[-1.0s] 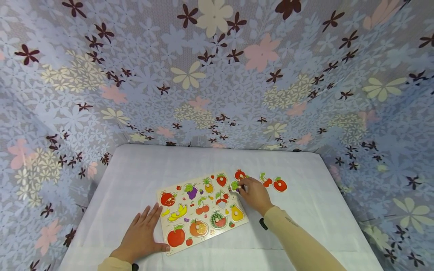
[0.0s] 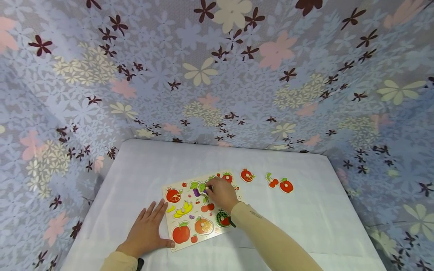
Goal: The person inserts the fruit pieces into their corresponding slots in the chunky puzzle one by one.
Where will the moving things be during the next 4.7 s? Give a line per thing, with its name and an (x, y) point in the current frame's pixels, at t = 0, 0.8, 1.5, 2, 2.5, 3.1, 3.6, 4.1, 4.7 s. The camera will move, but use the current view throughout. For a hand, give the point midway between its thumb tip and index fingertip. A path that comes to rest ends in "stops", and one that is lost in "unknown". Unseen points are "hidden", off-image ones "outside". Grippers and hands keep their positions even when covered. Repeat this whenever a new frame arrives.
right hand: (212, 189) (203, 187) (202, 187) (201, 188) (203, 186) (203, 190) (204, 189) (220, 189) (247, 193)

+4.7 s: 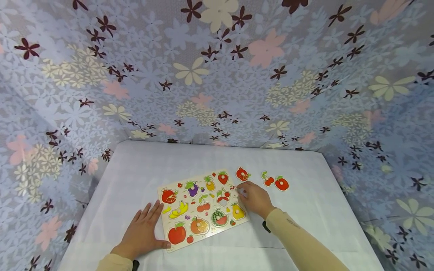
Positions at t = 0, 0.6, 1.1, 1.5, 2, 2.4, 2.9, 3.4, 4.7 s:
red pomegranate puzzle piece: (243, 175) (243, 175) (242, 175) (241, 174) (241, 176) (238, 179) (232, 181) (213, 187) (183, 193)
right hand: (243, 192) (252, 188) (247, 176) (246, 175) (247, 176) (244, 178) (237, 181) (219, 186) (189, 191)

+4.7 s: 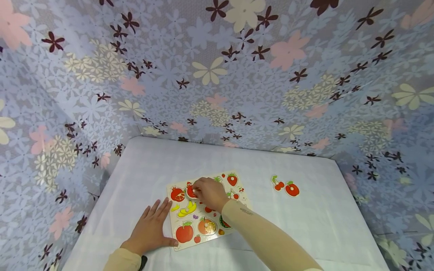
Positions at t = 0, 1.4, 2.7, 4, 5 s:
red pomegranate puzzle piece: (193, 192) (177, 195) stops
right hand: (199, 190) (185, 193) (189, 194) (197, 194) (246, 200)

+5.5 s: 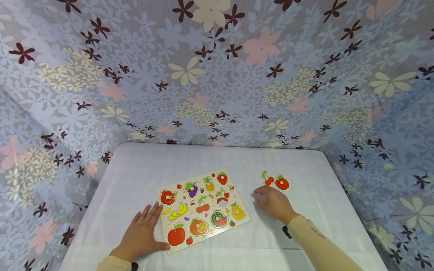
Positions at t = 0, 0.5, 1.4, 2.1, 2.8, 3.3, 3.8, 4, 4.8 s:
red apple puzzle piece: (282, 183) (282, 183) (281, 182) (280, 185) (266, 189) (254, 190) (248, 192) (246, 193) (233, 198)
right hand: (259, 196) (278, 188) (286, 183) (285, 184) (270, 187) (258, 189) (252, 191) (250, 193) (238, 198)

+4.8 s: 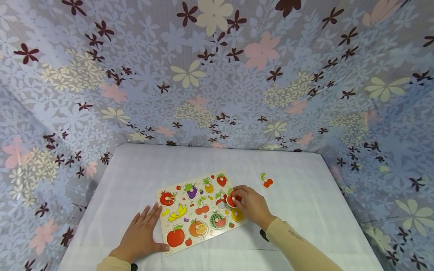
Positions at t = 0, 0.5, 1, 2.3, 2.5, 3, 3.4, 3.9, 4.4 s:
red apple puzzle piece: (233, 199) (221, 203) (201, 215) (178, 232) (177, 233) (176, 234) (175, 235) stops
right hand: (238, 199) (225, 202) (206, 213) (184, 229) (182, 230) stops

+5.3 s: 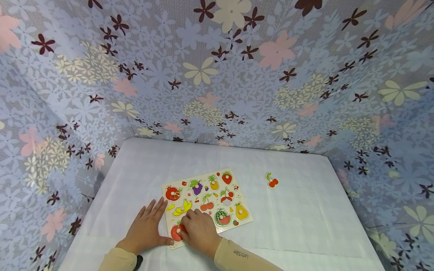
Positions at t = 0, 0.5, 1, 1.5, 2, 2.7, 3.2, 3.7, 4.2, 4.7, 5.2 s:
right hand: (187, 227) (187, 227) (186, 228) (186, 228) (186, 229) (191, 225) (240, 199) (264, 191) (274, 185) (276, 182) (275, 181)

